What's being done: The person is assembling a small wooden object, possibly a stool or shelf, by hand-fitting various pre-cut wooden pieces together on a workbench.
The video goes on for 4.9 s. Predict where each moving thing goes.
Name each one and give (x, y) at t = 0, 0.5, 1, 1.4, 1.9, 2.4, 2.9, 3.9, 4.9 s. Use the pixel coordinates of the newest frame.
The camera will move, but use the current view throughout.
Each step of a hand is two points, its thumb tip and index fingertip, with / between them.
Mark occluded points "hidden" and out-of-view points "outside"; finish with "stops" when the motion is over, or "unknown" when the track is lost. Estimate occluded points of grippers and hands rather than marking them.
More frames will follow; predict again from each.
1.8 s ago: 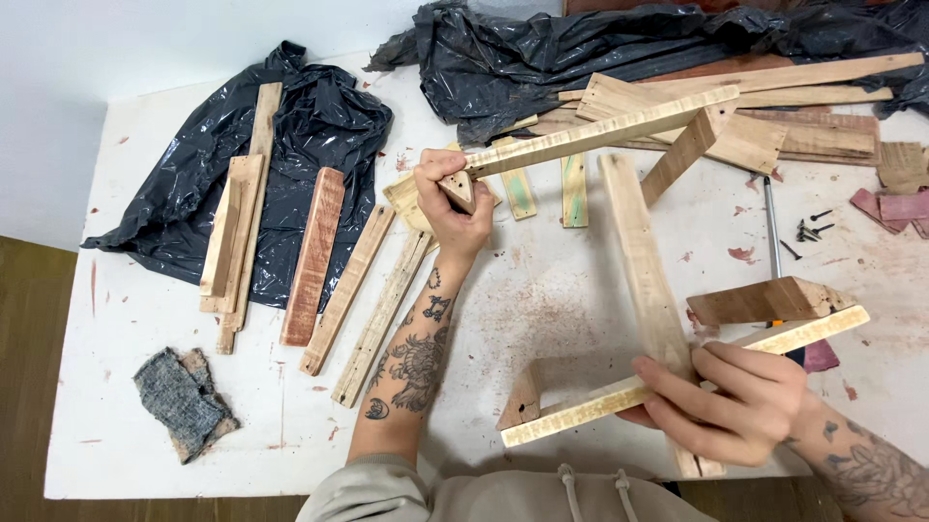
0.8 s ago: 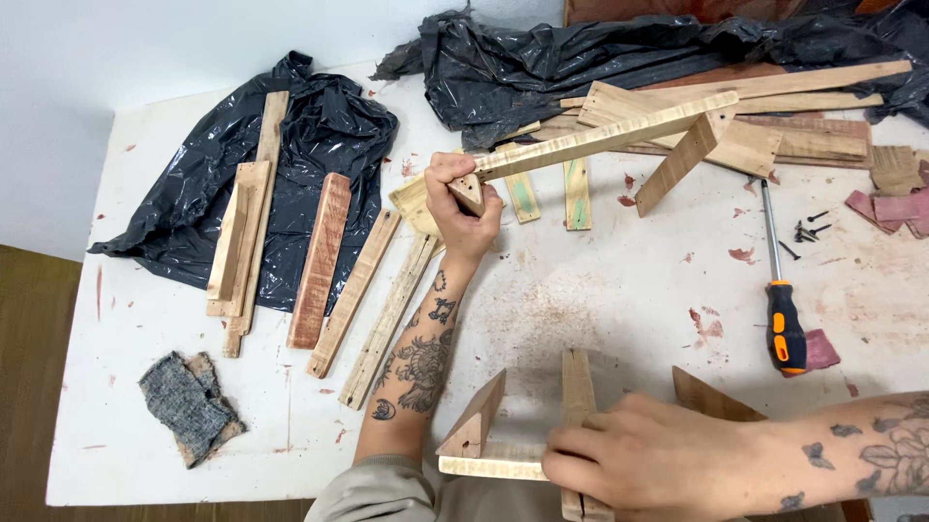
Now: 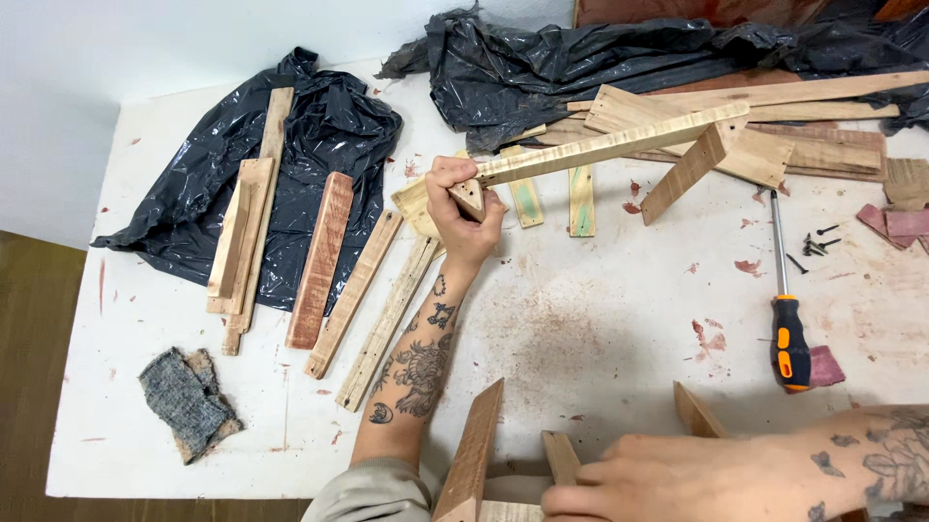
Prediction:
wooden rail with two triangular legs: (607, 145) (606, 147) (604, 141) (609, 153) (606, 156) (606, 161) (608, 163) (604, 144) (607, 166)
left hand: (488, 189)/(470, 175) (486, 191)/(469, 175) (481, 188)/(469, 166) (487, 187)/(473, 168) (499, 203)/(480, 185) (497, 216)/(494, 212) (497, 203)/(485, 198) (496, 197)/(483, 184) (494, 209)/(485, 197)
right hand: outside outside/(562, 516) (651, 191)/(699, 130) (669, 209)/(686, 185) (670, 210)/(685, 189) (660, 214)/(675, 184) (684, 200)/(694, 209) (679, 186)/(694, 180) (683, 201)/(692, 184)

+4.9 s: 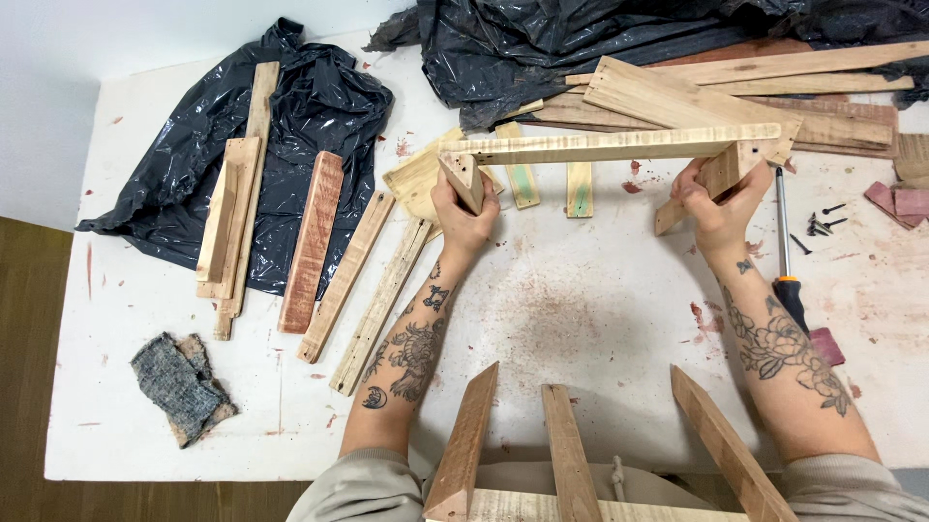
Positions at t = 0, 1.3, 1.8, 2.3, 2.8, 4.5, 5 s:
wooden rail with two triangular legs: (617, 512) (617, 512) (617, 512) (617, 512) (619, 509) (613, 285) (620, 277)
left hand: (492, 190)/(482, 179) (490, 191)/(478, 175) (499, 194)/(477, 166) (452, 230)/(412, 156) outside/(530, 475) (479, 319)/(470, 287) (482, 303)/(490, 228)
right hand: (688, 181)/(698, 164) (687, 184)/(697, 168) (678, 193)/(720, 140) (818, 304)/(881, 188) outside/(562, 511) unknown

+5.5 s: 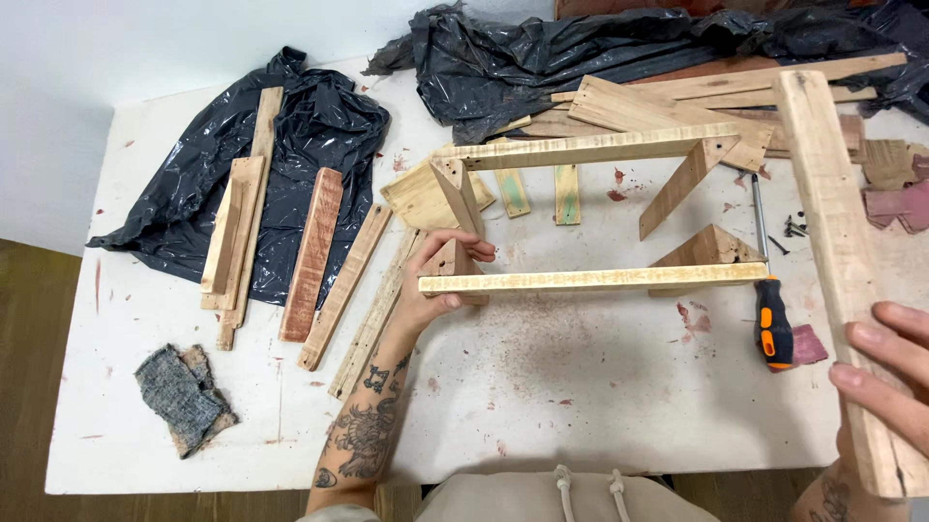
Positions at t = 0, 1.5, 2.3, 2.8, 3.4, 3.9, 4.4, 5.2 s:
wooden rail with two triangular legs: (594, 280) (591, 294) (593, 287) (589, 292) (589, 292) (593, 303) (571, 326) (600, 344)
wooden plank with split end: (840, 261) (836, 277) (819, 268) (822, 275) (815, 281) (904, 310) (788, 280) (793, 291)
left hand: (456, 303)/(475, 240) (421, 270)/(475, 272) (424, 266)/(463, 277) (414, 278)/(468, 280) (412, 281)/(463, 282) (417, 294)/(459, 291) (397, 312)/(439, 312) (484, 351)/(459, 337)
right hand: (847, 418)/(832, 372) (715, 299)/(742, 270) (715, 294)/(740, 271) (690, 305)/(739, 278) (701, 302)/(741, 276) (807, 400)/(815, 356) (768, 475)/(742, 411) (785, 498)/(719, 395)

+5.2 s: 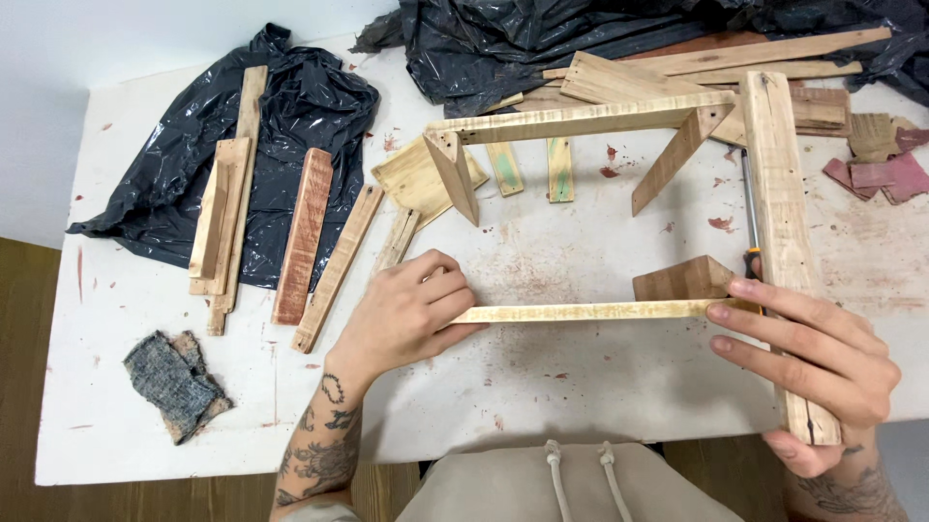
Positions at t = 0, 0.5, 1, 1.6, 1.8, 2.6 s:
wooden rail with two triangular legs: (598, 312) (601, 352) (600, 377) (597, 380) (597, 393) (597, 391)
wooden plank with split end: (787, 249) (772, 255) (751, 256) (742, 243) stops
left hand: (485, 319)/(460, 305) (500, 353)/(472, 340) (501, 378)/(471, 365) (499, 383)/(472, 376) (498, 395)/(473, 384) (490, 391)/(463, 385)
right hand: (783, 440)/(717, 350) (767, 432)/(708, 349) (751, 427)/(696, 348) (763, 448)/(694, 343) (814, 465)/(707, 356) (891, 439)/(720, 352)

